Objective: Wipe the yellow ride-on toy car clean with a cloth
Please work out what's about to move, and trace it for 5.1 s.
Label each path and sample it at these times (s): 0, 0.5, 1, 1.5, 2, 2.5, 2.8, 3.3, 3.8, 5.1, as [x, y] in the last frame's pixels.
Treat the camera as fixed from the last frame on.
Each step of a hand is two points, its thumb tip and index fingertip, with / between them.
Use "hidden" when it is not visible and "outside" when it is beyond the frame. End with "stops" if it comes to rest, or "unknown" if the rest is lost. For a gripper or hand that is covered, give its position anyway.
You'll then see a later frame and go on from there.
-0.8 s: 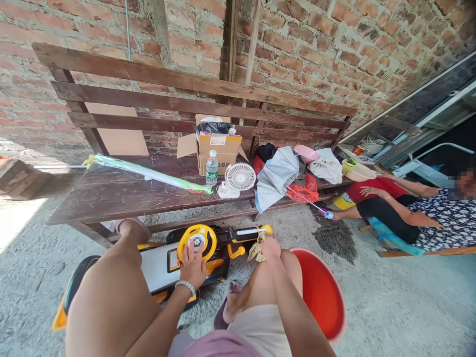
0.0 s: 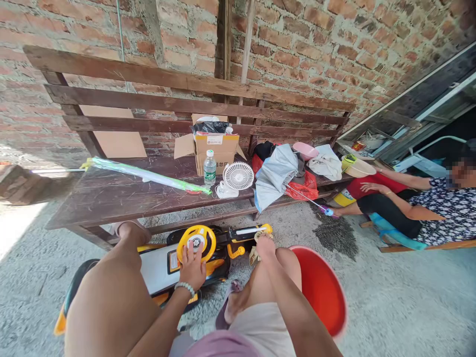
yellowish-beige cloth: [255, 250] [267, 222] [244, 227] [255, 226] [248, 227] [236, 227] [234, 216] [228, 224] [232, 230] [214, 229]
right hand: [259, 241]/[260, 235] [270, 222]/[273, 217] [242, 234]/[240, 228] [257, 227]/[254, 227] [249, 229]/[244, 226] [240, 229]/[233, 227] [234, 214]/[231, 208] [232, 222]/[232, 218] [230, 226]/[230, 224] [216, 246]/[210, 233]

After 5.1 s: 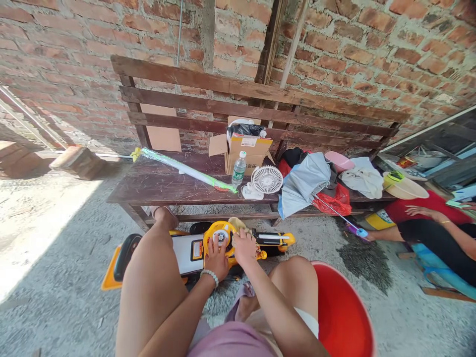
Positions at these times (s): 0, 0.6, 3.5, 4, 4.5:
yellowish-beige cloth: [237, 226] hidden [239, 254] [240, 252] [234, 261]

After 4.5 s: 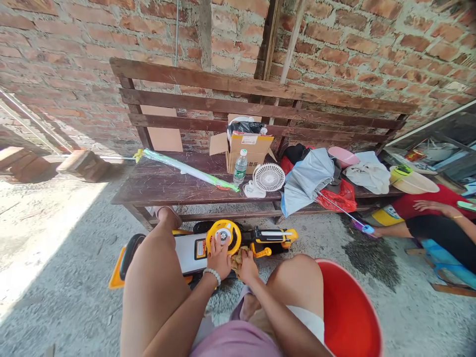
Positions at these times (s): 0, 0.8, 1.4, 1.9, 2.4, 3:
yellowish-beige cloth: [237, 261] [234, 273] [244, 266] [234, 269] [223, 273] [236, 279]
left hand: [226, 256]/[228, 238] [226, 257]/[227, 239] [227, 257]/[228, 239] [227, 258]/[227, 239] [217, 245]/[221, 237] [217, 246]/[221, 237]
right hand: [243, 263]/[240, 250] [230, 256]/[226, 243] [251, 253]/[252, 251] unknown

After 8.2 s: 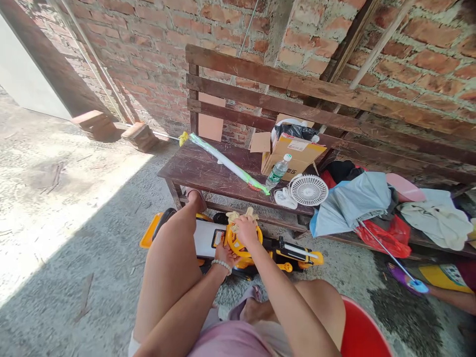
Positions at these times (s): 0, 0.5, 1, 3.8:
yellowish-beige cloth: [241, 218] [242, 247] [255, 218] [265, 262]
right hand: [241, 230]/[232, 224] [253, 267]/[243, 257] [259, 233]/[253, 218] [267, 260]/[269, 250]

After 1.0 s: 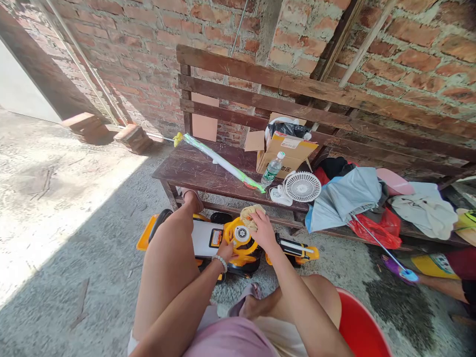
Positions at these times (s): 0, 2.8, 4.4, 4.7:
yellowish-beige cloth: [251, 216] [262, 259] hidden [273, 231]
left hand: [239, 237]/[234, 237] [236, 239]/[225, 228] [239, 249]/[242, 234] [237, 250]/[241, 235]
right hand: [255, 231]/[249, 216] [264, 256]/[266, 246] unknown

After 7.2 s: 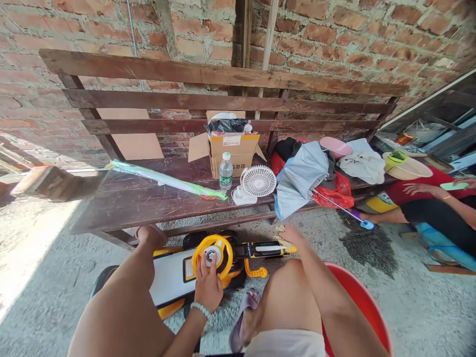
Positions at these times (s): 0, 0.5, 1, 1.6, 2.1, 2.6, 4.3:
yellowish-beige cloth: [283, 238] [294, 242] [287, 238] [280, 245] [274, 251] [279, 251] [275, 255]
left hand: [214, 274]/[215, 255] [215, 272]/[215, 254] [216, 272]/[215, 255] [222, 271]/[215, 253] [223, 269]/[216, 253] [218, 270]/[215, 253] [219, 270]/[215, 253]
right hand: [280, 234]/[282, 232] [291, 236]/[293, 239] [285, 233]/[288, 230] unknown

